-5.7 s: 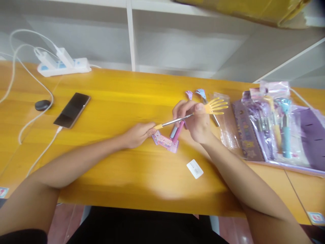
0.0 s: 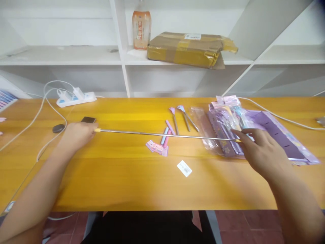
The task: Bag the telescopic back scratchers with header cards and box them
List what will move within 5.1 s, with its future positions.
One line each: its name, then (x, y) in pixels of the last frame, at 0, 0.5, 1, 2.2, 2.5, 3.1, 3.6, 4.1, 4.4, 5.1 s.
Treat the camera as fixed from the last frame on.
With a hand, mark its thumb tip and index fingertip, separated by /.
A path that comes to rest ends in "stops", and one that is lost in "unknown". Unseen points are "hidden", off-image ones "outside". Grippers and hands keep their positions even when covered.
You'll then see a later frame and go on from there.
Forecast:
yellow telescopic back scratcher: (165, 136) (166, 135) (148, 132) (167, 138) (165, 139) (158, 141) (147, 140) (145, 139) (146, 140) (159, 141)
left hand: (91, 129)/(91, 132) (96, 136)/(95, 142) (131, 132)/(132, 136) (87, 131)/(88, 132) (87, 133)/(87, 135) (104, 138)/(104, 140) (132, 139)/(133, 142) (130, 138)/(130, 141) (128, 139)/(128, 141) (99, 135)/(99, 139)
right hand: (238, 139)/(233, 131) (239, 137)/(237, 134) (168, 132)/(163, 134) (244, 141)/(243, 142) (243, 145)/(240, 145) (213, 145)/(210, 145) (160, 140)/(162, 144) (161, 140)/(161, 140) (169, 140)/(167, 140) (222, 144)/(219, 146)

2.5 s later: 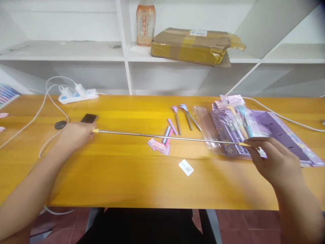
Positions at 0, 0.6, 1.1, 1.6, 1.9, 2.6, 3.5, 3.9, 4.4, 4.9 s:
yellow telescopic back scratcher: (168, 137) (161, 140) (149, 138) (147, 137) (149, 138) (162, 139) (164, 141) (164, 142) (161, 142) (155, 137)
left hand: (89, 129)/(89, 132) (106, 135)/(106, 137) (134, 137)/(134, 140) (132, 136)/(132, 138) (130, 136)/(130, 139) (101, 132)/(101, 136) (101, 133)/(100, 138) (100, 134)/(101, 138) (110, 139)/(109, 142) (139, 137)/(140, 140)
right hand: (247, 145)/(244, 145) (216, 144)/(213, 144) (163, 139)/(164, 143) (163, 138)/(164, 138) (172, 138)/(170, 139) (226, 143)/(222, 145) (232, 149)/(226, 148) (233, 149)/(228, 149) (220, 147)/(215, 146) (174, 137)/(170, 140)

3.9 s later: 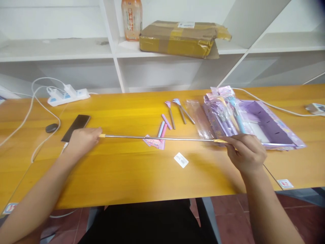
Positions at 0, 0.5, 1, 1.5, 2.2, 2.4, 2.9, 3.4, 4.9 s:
yellow telescopic back scratcher: (158, 138) (155, 139) (149, 134) (150, 130) (148, 127) (148, 127) (156, 133) (152, 132) (167, 142)
clear plastic bag: (200, 120) (200, 120) (200, 120) (200, 120) (200, 120) (196, 115) (182, 115) (148, 125) (127, 122)
left hand: (94, 135)/(95, 139) (105, 139)/(104, 142) (134, 135)/(135, 138) (145, 135)/(141, 137) (143, 130)/(142, 134) (142, 130)/(142, 132) (158, 143)/(158, 140) (153, 137)/(152, 143) (138, 124)/(136, 126)
right hand: (224, 140)/(220, 139) (212, 138)/(207, 138) (167, 133)/(164, 135) (166, 127)/(165, 126) (198, 121)/(206, 121) (203, 123)/(206, 123) (173, 129)/(170, 126) (167, 133)/(165, 137) (163, 137)/(169, 147)

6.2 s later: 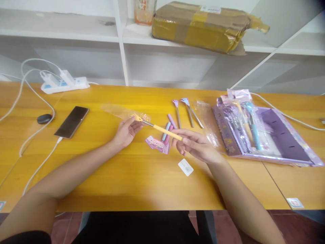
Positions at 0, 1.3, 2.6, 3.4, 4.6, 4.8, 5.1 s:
yellow telescopic back scratcher: (158, 128) (142, 126) (146, 131) (149, 168) (143, 182) stops
clear plastic bag: (126, 115) (141, 126) (141, 124) (150, 170) (146, 174) stops
pink header card: (157, 144) (157, 144) (157, 144) (157, 144) (160, 147) (166, 139) (163, 141)
left hand: (136, 115)/(137, 119) (156, 140)/(158, 144) (162, 154)/(158, 153) (151, 131)/(150, 133) (151, 132)/(149, 138) (153, 133)/(151, 138) (156, 137)/(155, 140)
right hand: (182, 140)/(171, 133) (167, 150)/(161, 147) (161, 145)/(164, 144) (159, 194)/(162, 191) (160, 147)/(163, 148) (166, 140)/(171, 143) (166, 144)/(168, 144)

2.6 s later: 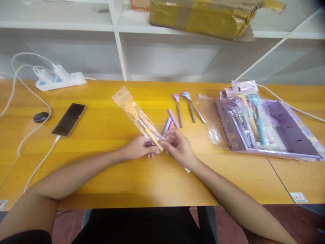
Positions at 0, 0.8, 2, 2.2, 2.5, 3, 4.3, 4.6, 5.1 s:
yellow telescopic back scratcher: (145, 127) (148, 165) (143, 180) (143, 180) (143, 180) (145, 182) (145, 183) stops
clear plastic bag: (140, 121) (150, 167) (146, 172) (146, 172) (146, 172) (147, 174) (148, 176) stops
pink header card: (158, 141) (158, 141) (160, 144) (166, 135) (162, 138) (164, 134) (157, 139) stops
left hand: (162, 151)/(158, 150) (150, 128)/(150, 129) (151, 129)/(149, 134) (152, 129)/(150, 134) (156, 134)/(154, 137) (158, 141)/(157, 140) (161, 143)/(160, 143) (159, 142)/(158, 137) (158, 147)/(158, 134)
right hand: (161, 142)/(164, 140) (159, 192)/(162, 188) (160, 144)/(163, 145) (166, 136)/(171, 140) (166, 141)/(168, 140) (166, 137)/(169, 137) (162, 145)/(157, 138) (164, 146)/(157, 135) (166, 143)/(159, 133)

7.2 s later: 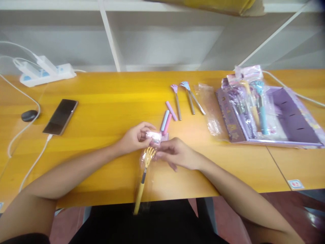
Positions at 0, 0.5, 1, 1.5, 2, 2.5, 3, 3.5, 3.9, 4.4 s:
yellow telescopic back scratcher: (143, 180) (162, 167) (272, 96) (266, 100) (258, 106) stops
clear plastic bag: (145, 172) (161, 165) (273, 91) (266, 97) (258, 103) stops
pink header card: (154, 136) (153, 125) (282, 43) (247, 74) (251, 69) stops
metal scratcher rod with blue claw: (193, 98) (193, 98) (193, 98) (193, 98) (192, 96) (201, 90) (178, 106) (190, 101) (205, 106) (193, 119)
light blue handle sleeve: (165, 121) (165, 121) (165, 121) (165, 121) (165, 121) (165, 121) (160, 123) (150, 121) (144, 119) (150, 127)
left hand: (154, 142)/(154, 131) (141, 126)/(147, 122) (147, 130)/(151, 128) (149, 133)/(151, 131) (148, 135)/(151, 139) (148, 134)/(151, 136) (147, 130)/(153, 122) (146, 128)/(148, 127) (142, 121)/(145, 125) (148, 130)/(150, 130)
right hand: (155, 155)/(155, 158) (159, 152)/(157, 146) (270, 76)/(271, 84) (241, 89)/(243, 79) (201, 108)/(198, 101) (198, 106)/(197, 102) (172, 118)/(167, 124) (179, 113)/(181, 120) (185, 110)/(181, 116) (185, 113)/(179, 122)

